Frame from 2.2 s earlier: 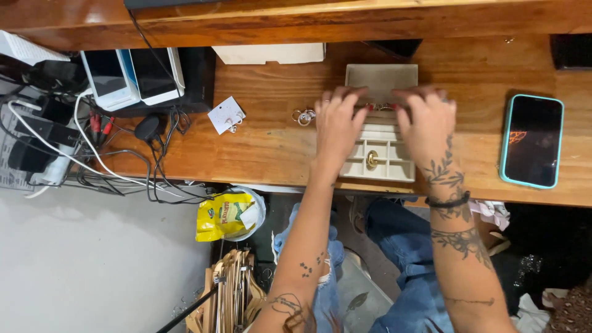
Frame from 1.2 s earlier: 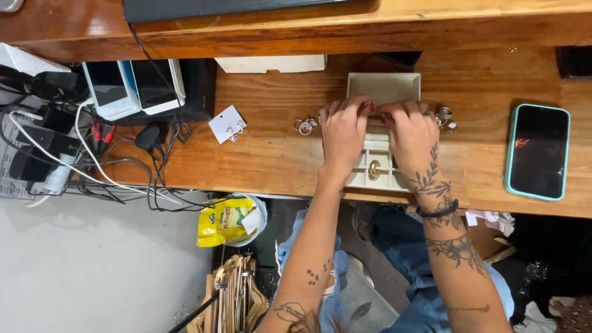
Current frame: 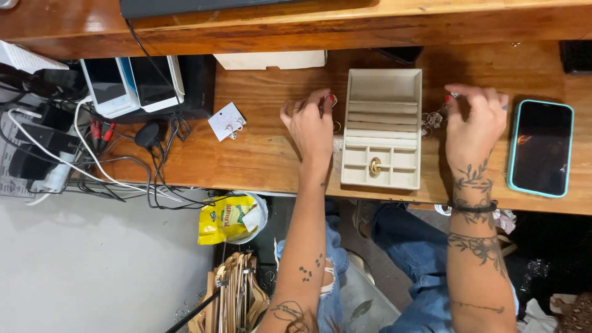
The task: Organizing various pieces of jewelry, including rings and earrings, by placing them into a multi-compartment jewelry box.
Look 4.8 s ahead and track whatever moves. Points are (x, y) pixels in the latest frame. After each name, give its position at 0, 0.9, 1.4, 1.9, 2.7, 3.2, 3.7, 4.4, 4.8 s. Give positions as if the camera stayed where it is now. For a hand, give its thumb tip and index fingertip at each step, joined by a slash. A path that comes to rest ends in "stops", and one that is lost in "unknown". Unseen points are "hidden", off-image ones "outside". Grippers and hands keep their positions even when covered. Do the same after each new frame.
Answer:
silver ring with stone: (333, 99) (340, 103) (341, 105) (344, 105) (341, 100) (337, 103) (379, 108) (376, 112) (371, 108)
wide metal ring: hidden hidden hidden hidden (431, 96) (425, 100) (388, 106) (388, 114) (386, 109)
thin ring with small stone: (454, 95) (428, 100) (428, 101) (441, 104) stops
left hand: (329, 101)/(327, 93) (341, 102)/(336, 97) (339, 104)/(336, 100) (337, 100)/(332, 95) (336, 110)/(334, 92) (340, 110)/(333, 97) (373, 113)/(375, 108) (370, 114)/(369, 110) (351, 109)/(358, 100)
right hand: (452, 102)/(450, 88) (434, 110)/(428, 91) (429, 107)/(425, 93) (465, 100)/(463, 84) (433, 104)/(430, 84) (423, 107)/(427, 92) (396, 110)/(393, 101) (401, 119)/(391, 111) (433, 96)/(433, 88)

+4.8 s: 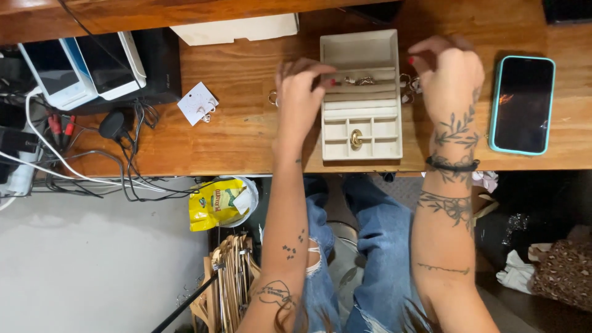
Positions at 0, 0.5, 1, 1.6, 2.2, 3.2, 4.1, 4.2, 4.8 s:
dark gold ring: hidden (296, 84) (339, 78) (341, 81) (335, 81) stops
chunky dark silver ring: hidden (421, 66) (380, 78) stops
thin silver ring: hidden hidden hidden hidden (300, 82) (300, 86) (367, 103) (370, 105) (374, 106)
thin silver ring: (416, 85) (416, 85) (416, 85) (416, 85) (416, 85) (411, 82) (383, 94) (380, 101) (383, 106)
left hand: (328, 82)/(335, 71) (304, 91)/(297, 73) (337, 76)/(334, 69) (335, 83)/(339, 78) (274, 85)/(281, 65) (303, 98)/(295, 75) (364, 103)/(362, 101) (365, 104)/(364, 105) (371, 104)/(368, 110)
right hand: (416, 61)/(416, 52) (430, 64)/(427, 54) (387, 80)/(380, 73) (385, 86)/(380, 73) (439, 52)/(432, 45) (417, 85)/(423, 73) (390, 96)/(383, 90) (392, 101)/(381, 99) (391, 103)/(388, 93)

